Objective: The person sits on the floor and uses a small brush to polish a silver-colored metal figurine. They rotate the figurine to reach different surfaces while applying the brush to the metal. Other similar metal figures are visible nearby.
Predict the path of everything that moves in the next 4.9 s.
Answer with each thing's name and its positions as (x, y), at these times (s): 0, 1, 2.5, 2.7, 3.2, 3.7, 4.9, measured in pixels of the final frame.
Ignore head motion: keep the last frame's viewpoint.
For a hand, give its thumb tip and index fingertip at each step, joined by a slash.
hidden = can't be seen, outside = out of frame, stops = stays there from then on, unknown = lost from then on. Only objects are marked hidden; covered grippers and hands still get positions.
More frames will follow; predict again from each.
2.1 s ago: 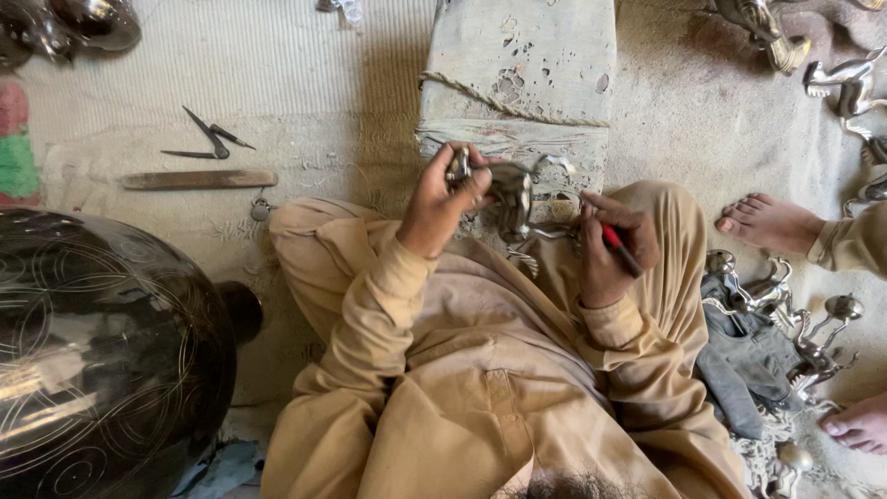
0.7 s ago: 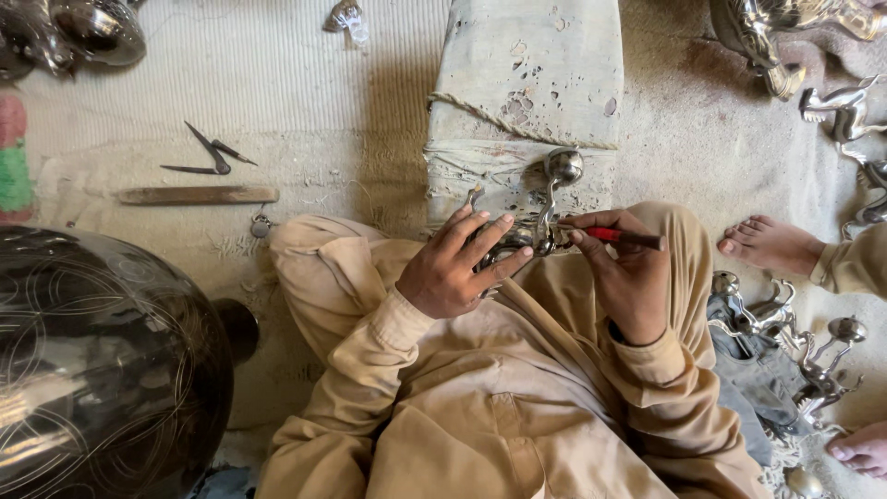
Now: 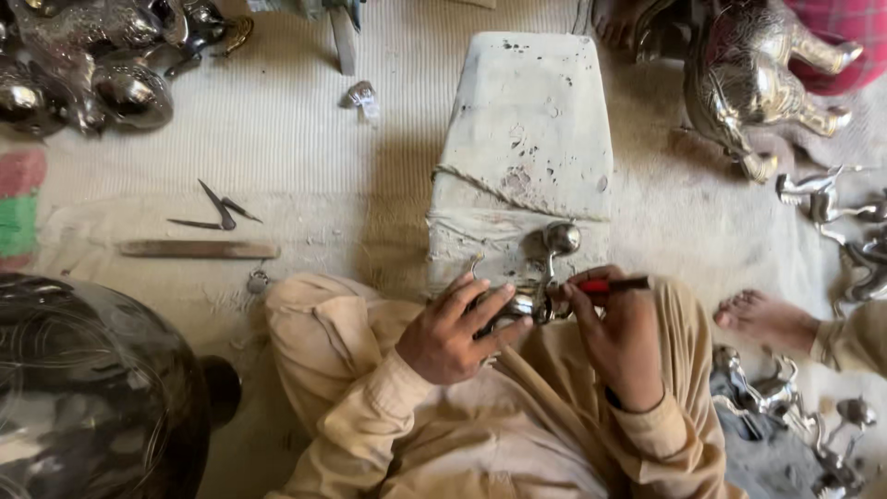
silver horse figurine on a ball: (518, 302) (515, 289) (511, 279) (512, 278) (514, 282) stops
red-and-black hand tool: (600, 286) (607, 297) (595, 332) (594, 333) (604, 312) (600, 288) (602, 309)
left hand: (492, 328)/(532, 317) (495, 324)/(528, 295) (484, 323)/(519, 290) (483, 320)/(519, 290) (497, 328)/(522, 293) stops
right hand: (571, 289)/(573, 287) (572, 292)/(583, 287) (563, 309)/(570, 309) (561, 309)/(572, 308) (573, 297)/(578, 287) (564, 289)/(574, 287) (573, 307)/(577, 311)

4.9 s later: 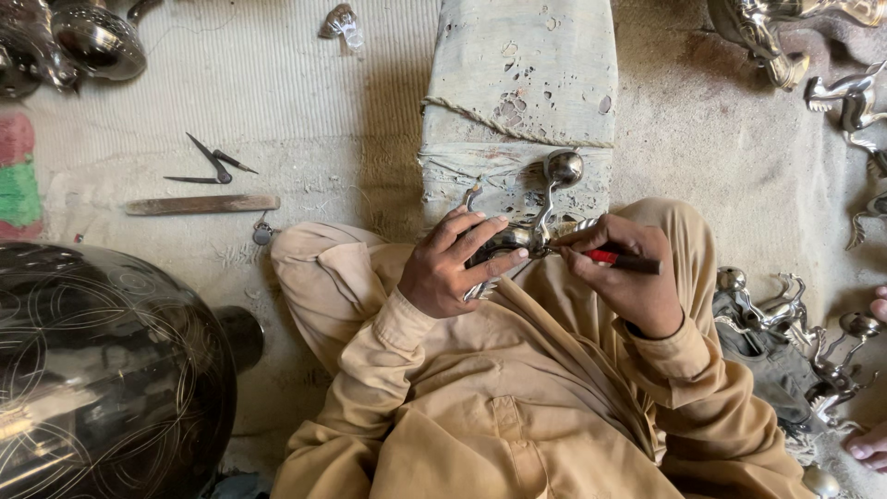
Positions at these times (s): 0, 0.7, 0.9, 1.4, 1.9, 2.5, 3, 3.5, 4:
silver horse figurine on a ball: (514, 240) (513, 238) (513, 238) (513, 234) (515, 226) (524, 207) (521, 206) stops
red-and-black hand tool: (606, 258) (600, 278) (597, 288) (593, 298) (633, 274) (631, 237) (609, 227) stops
left hand: (499, 281)/(523, 252) (495, 277)/(522, 251) (491, 279)/(521, 250) (486, 280)/(519, 247) (484, 264)/(503, 239) (492, 214)/(467, 198) (490, 213)/(467, 196) (487, 207)/(464, 194) (487, 205)/(468, 187)
right hand: (575, 257)/(579, 261) (568, 266)/(575, 268) (566, 279)/(573, 277) (559, 280)/(572, 280) (600, 246)/(619, 257) (590, 214)/(602, 207) (570, 213)/(582, 211) (567, 214)/(582, 209) (563, 216)/(581, 216)

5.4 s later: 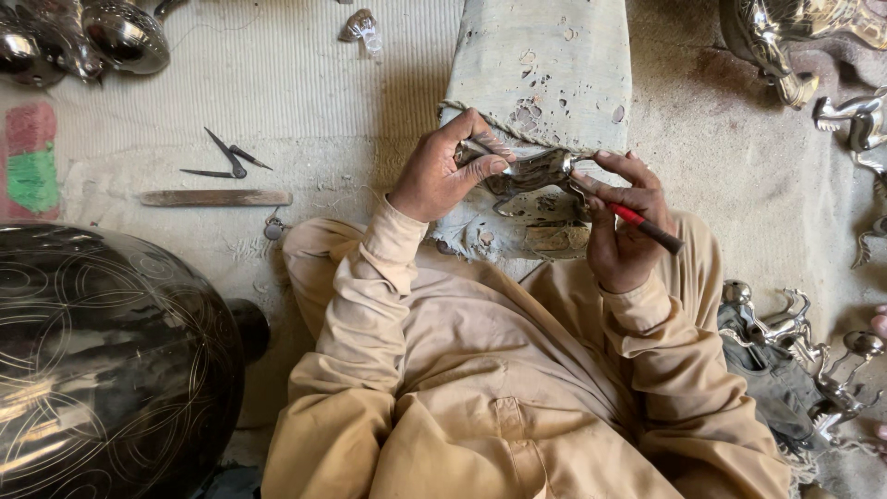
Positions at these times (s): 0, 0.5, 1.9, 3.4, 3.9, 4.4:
silver horse figurine on a ball: (535, 172) (536, 171) (567, 218) (546, 180) (539, 177) (536, 176)
red-and-black hand tool: (631, 216) (620, 225) (667, 249) (676, 220) (634, 194) (631, 193)
left hand: (507, 166)/(494, 151) (509, 163)/(495, 148) (537, 242)/(538, 221) (516, 164)/(498, 155) (508, 154)/(493, 142) (503, 154)/(489, 139)
right hand: (594, 193)/(602, 187) (583, 198)/(599, 199) (629, 234)/(643, 233) (632, 202)/(642, 202) (600, 183)/(607, 179) (594, 181)/(606, 178)

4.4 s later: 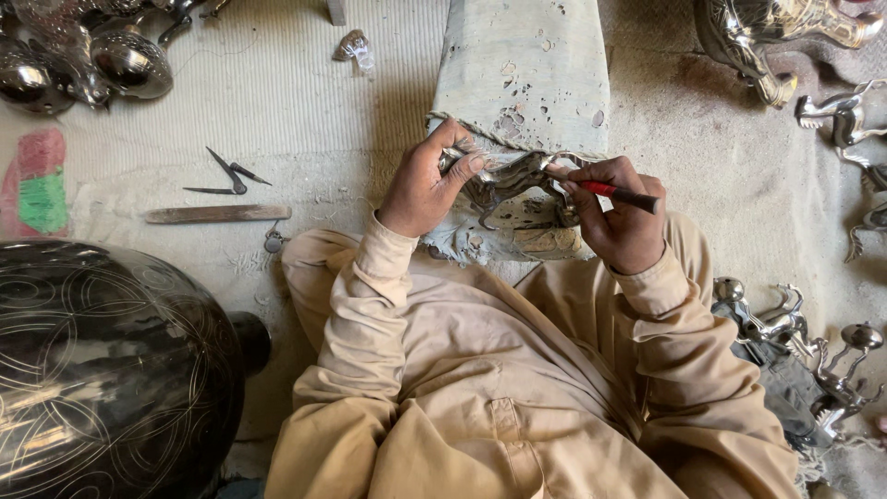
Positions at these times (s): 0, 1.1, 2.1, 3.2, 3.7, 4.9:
silver horse figurine on a ball: (514, 177) (508, 184) (522, 231) stops
red-and-black hand tool: (604, 190) (634, 207) (593, 241) (586, 247) (584, 243) (591, 230)
left hand: (482, 158)/(468, 145) (468, 163)/(458, 168) (506, 262)/(497, 256) (513, 264)/(501, 262) (511, 262)/(501, 260) (507, 257)/(498, 252)
right hand: (569, 180)/(580, 177) (602, 186)/(609, 183) (566, 228)/(575, 223) stops

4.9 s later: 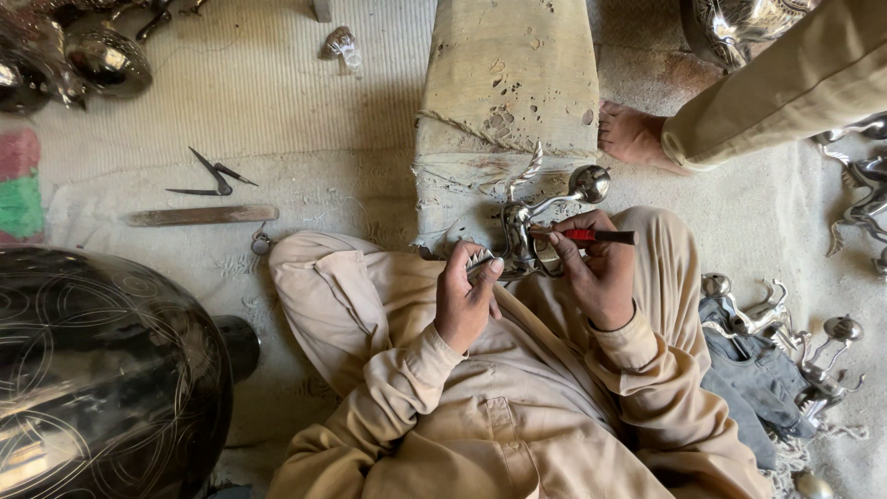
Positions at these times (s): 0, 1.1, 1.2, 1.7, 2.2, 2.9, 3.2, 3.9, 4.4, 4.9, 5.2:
red-and-black hand tool: (582, 236) (587, 265) (583, 260) (586, 260) (586, 277) (591, 270) (576, 249) (578, 237) (574, 237) (575, 241) (575, 264)
left hand: (498, 262)/(489, 257) (497, 262)/(489, 260) (497, 262)/(489, 260) (499, 262)/(490, 262) (497, 260)/(488, 258) (485, 251)/(478, 249) stops
right hand: (555, 237)/(562, 230) (559, 266)/(562, 260) (557, 267)/(561, 260) (560, 270)/(562, 260) (564, 280)/(566, 270) (561, 270)/(568, 262) (545, 237)/(555, 236) (545, 222)/(558, 226) (544, 233)/(557, 232) (548, 244)/(557, 240) (548, 263)/(557, 261)

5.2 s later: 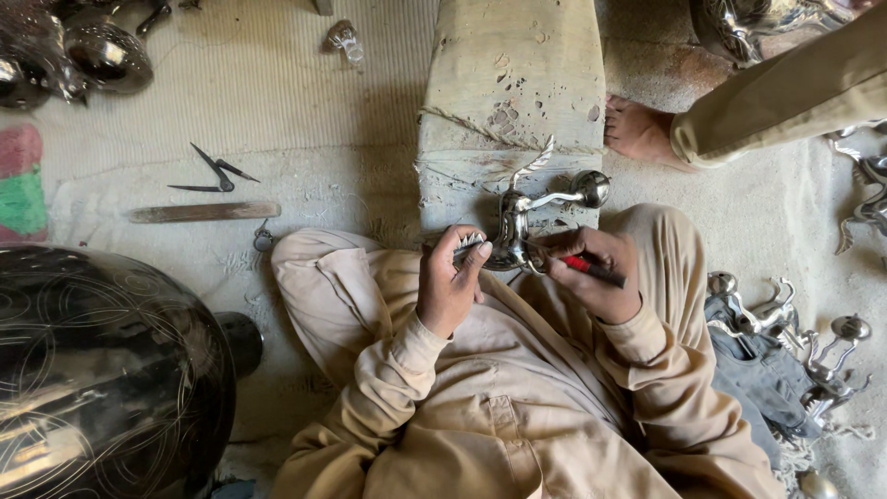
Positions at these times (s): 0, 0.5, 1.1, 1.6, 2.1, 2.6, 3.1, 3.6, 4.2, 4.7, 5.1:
silver horse figurine on a ball: (513, 225) (512, 227) (500, 209) (528, 216) stops
red-and-black hand tool: (581, 263) (577, 264) (611, 268) (626, 221) (610, 231) (618, 222) (622, 205) (629, 237) (616, 270) (618, 254) (603, 229)
left hand: (488, 246)/(484, 242) (484, 246)/(482, 243) (466, 242)/(478, 234) (521, 270)/(518, 252) (530, 235)/(541, 196) (530, 236)/(545, 196) (533, 236)/(543, 196) (532, 235)/(542, 194) (533, 235)/(541, 196) (531, 234)/(543, 194) (526, 236)/(541, 197)
right hand: (554, 261)/(562, 259) (549, 272)/(560, 272) (576, 247)/(592, 254) (595, 210)/(610, 205) (583, 224)/(590, 215) (589, 215)/(599, 211) (593, 214)/(598, 207) (601, 237)/(609, 231) (588, 262)/(596, 255) (590, 249)/(591, 243) (577, 221)/(584, 215)

